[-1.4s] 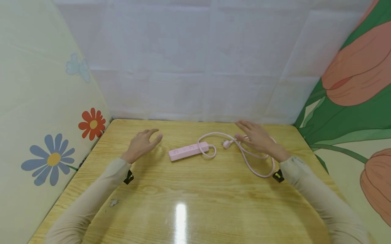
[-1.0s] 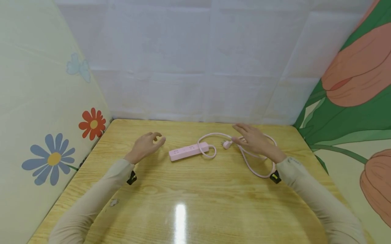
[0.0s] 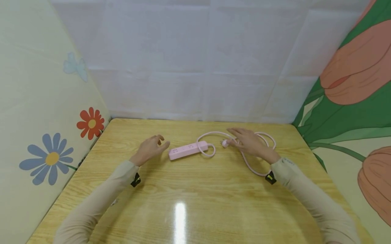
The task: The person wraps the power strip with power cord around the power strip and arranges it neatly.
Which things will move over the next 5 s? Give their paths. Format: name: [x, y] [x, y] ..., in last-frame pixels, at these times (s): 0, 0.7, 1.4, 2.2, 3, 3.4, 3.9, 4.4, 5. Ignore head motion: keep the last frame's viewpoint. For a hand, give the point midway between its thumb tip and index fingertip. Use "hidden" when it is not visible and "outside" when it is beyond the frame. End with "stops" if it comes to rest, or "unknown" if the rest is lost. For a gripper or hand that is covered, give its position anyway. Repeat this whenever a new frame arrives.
left hand: [167, 142] [171, 144] [176, 147] [184, 152] [184, 155] [185, 154] [183, 153] [185, 152] [186, 155]
right hand: [230, 136] [227, 138] [225, 140] [220, 145] [218, 145] [218, 146] [218, 146] [218, 142] [207, 141]

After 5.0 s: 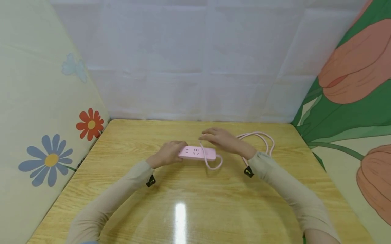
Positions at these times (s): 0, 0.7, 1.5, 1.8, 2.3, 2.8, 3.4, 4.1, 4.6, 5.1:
pink power strip with cord: [195, 152] [194, 151] [196, 149] [195, 144] [194, 139] [195, 135] [194, 134] stops
left hand: [186, 155] [185, 154] [185, 151] [186, 149] [185, 145] [190, 145] [189, 142] [186, 141] stops
right hand: [206, 141] [212, 133] [219, 129] [218, 132] [219, 134] [220, 139] [217, 142] [216, 146] stops

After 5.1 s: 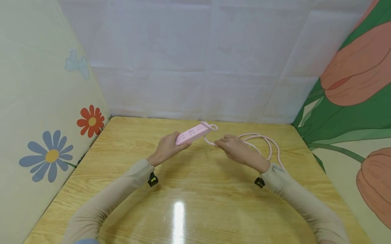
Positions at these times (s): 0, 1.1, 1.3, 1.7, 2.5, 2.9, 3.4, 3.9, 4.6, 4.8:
pink power strip with cord: [192, 134] [194, 139] [194, 139] [196, 142] [199, 146] [202, 148] [204, 151] [206, 151] [207, 152] [209, 150]
left hand: [187, 142] [188, 147] [189, 148] [190, 149] [193, 153] [195, 155] [198, 156] [199, 155] [200, 154] [201, 153]
right hand: [219, 146] [221, 138] [222, 134] [224, 132] [228, 126] [227, 125] [223, 127] [221, 127] [222, 131] [222, 131]

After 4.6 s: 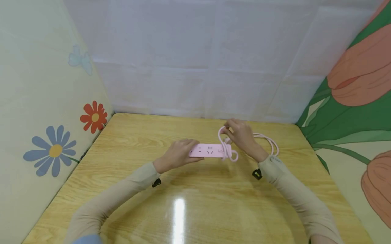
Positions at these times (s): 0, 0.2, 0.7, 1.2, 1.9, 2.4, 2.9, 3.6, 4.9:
pink power strip with cord: [209, 150] [211, 148] [212, 152] [213, 151] [213, 145] [213, 141] [209, 133] [203, 129] [196, 129]
left hand: [202, 153] [203, 151] [203, 154] [205, 154] [205, 150] [205, 146] [203, 139] [196, 135] [190, 135]

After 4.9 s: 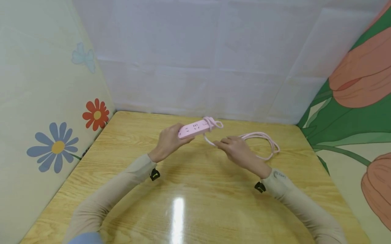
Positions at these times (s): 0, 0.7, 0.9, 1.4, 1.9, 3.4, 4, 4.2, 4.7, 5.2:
pink power strip with cord: [196, 128] [197, 133] [198, 135] [200, 139] [201, 140] [208, 148] [209, 149] [210, 151] [212, 154] [213, 156]
left hand: [190, 134] [191, 140] [192, 141] [194, 145] [196, 147] [201, 153] [202, 153] [202, 154] [204, 157] [205, 157]
right hand: [219, 146] [223, 140] [223, 137] [225, 136] [230, 132] [228, 128] [228, 127] [228, 129] stops

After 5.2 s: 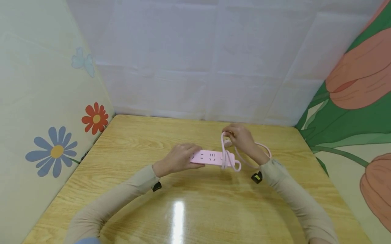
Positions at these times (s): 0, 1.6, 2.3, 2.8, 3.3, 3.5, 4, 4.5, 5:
pink power strip with cord: [212, 158] [209, 142] [204, 134] [201, 133] [200, 133] [199, 134] [197, 135] [197, 136] [197, 138]
left hand: [204, 160] [202, 148] [198, 141] [196, 140] [195, 140] [194, 140] [192, 140] [192, 142] [192, 144]

